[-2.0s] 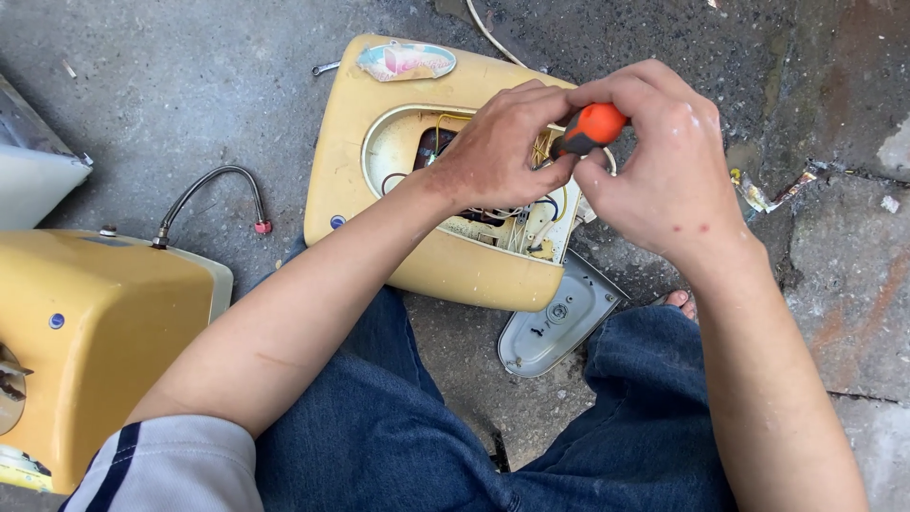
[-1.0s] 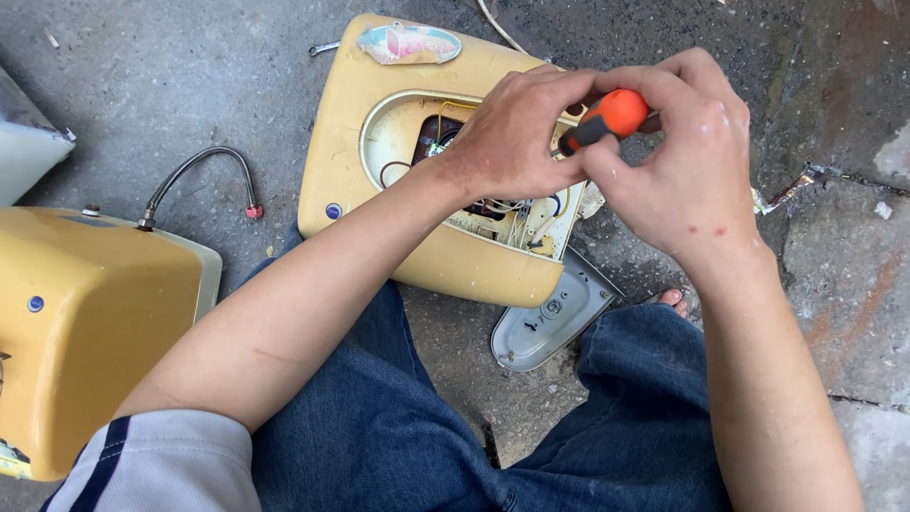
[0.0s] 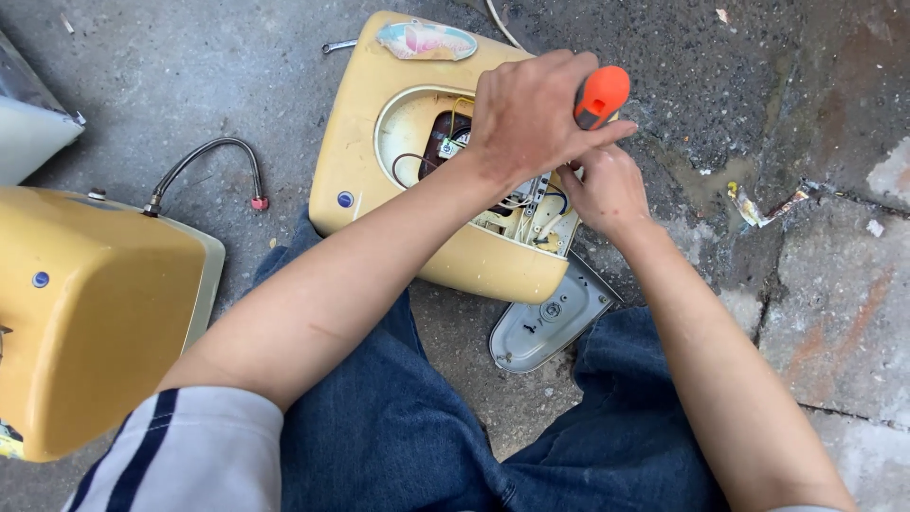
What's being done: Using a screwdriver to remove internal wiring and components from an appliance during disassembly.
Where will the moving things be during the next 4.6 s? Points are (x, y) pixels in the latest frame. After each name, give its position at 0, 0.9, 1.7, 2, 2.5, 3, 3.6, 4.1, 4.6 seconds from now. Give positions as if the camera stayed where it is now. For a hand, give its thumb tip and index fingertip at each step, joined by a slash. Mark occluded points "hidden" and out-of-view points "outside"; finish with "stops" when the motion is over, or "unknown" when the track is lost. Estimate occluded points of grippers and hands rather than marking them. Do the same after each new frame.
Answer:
orange and gray handled screwdriver: (601, 97) (629, 104) (452, 173) (539, 161) (537, 147) (532, 142) (533, 141) (533, 146) (544, 147)
left hand: (631, 124)/(584, 89) (652, 123)/(599, 98) (495, 178)/(458, 175) (574, 172)/(531, 157) (570, 163)/(534, 146) (563, 158)/(527, 141) (561, 157)/(529, 137) (560, 162)/(530, 136) (570, 161)/(540, 149)
right hand: (569, 177)/(572, 167) (560, 169)/(565, 151) (574, 155)/(576, 155) (571, 156)/(579, 162) (575, 162)/(564, 160) (581, 164)/(569, 160) (581, 172)/(574, 159) (576, 169)/(574, 160) (568, 167)/(578, 174)

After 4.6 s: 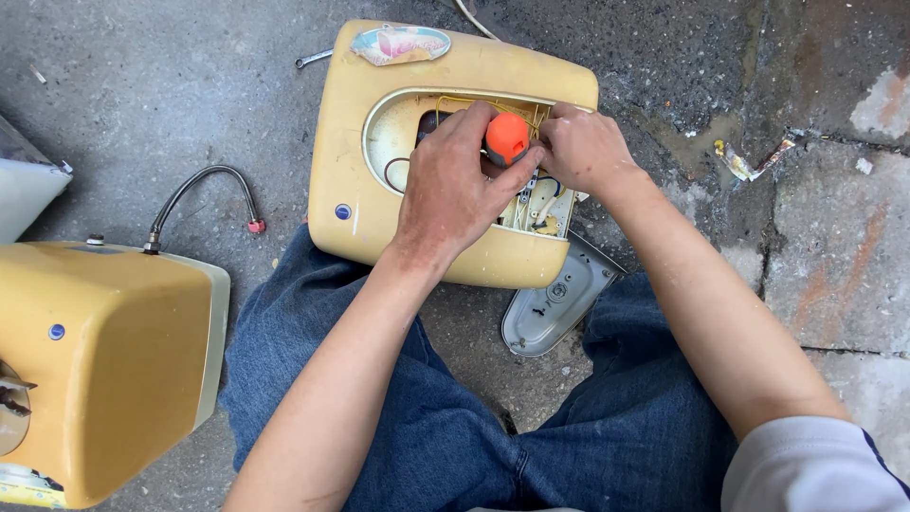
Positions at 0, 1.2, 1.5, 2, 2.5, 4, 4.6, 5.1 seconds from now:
orange and gray handled screwdriver: (506, 139) (499, 143) (501, 136) (494, 119) (519, 130) (563, 151) (588, 167) (545, 180)
left hand: (535, 152)/(503, 142) (521, 164)/(496, 144) (524, 154)/(504, 123) (518, 140)/(502, 123) (544, 147)/(511, 131) (540, 190)/(547, 179) (563, 193)/(566, 173) (542, 214)/(552, 165)
right hand: (542, 146)/(553, 151) (602, 288)/(602, 284) (568, 312)/(569, 310) (581, 315)/(587, 301) (660, 228)/(667, 218) (555, 120)/(582, 146) (560, 163)/(601, 155) (541, 206)/(545, 157)

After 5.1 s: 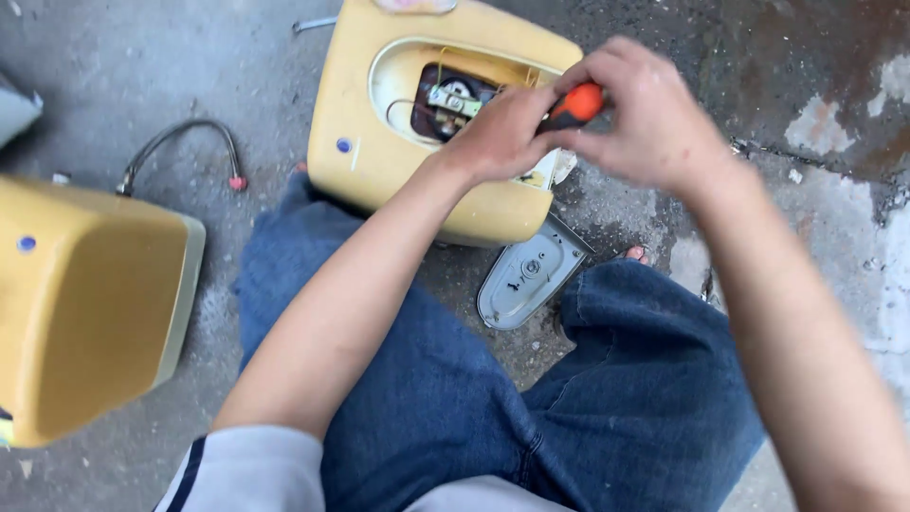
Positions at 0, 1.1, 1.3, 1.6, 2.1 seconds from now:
orange and gray handled screwdriver: (574, 108) (579, 81) (576, 84) (589, 88) (586, 84)
left hand: (572, 136)/(577, 101) (575, 119)/(581, 79) (578, 120)/(566, 75) (575, 132)/(589, 81) (571, 128)/(584, 79)
right hand: (568, 134)/(577, 84) (577, 107)/(574, 55) (573, 103)/(585, 53) (595, 102)/(592, 55) (580, 101)/(584, 58)

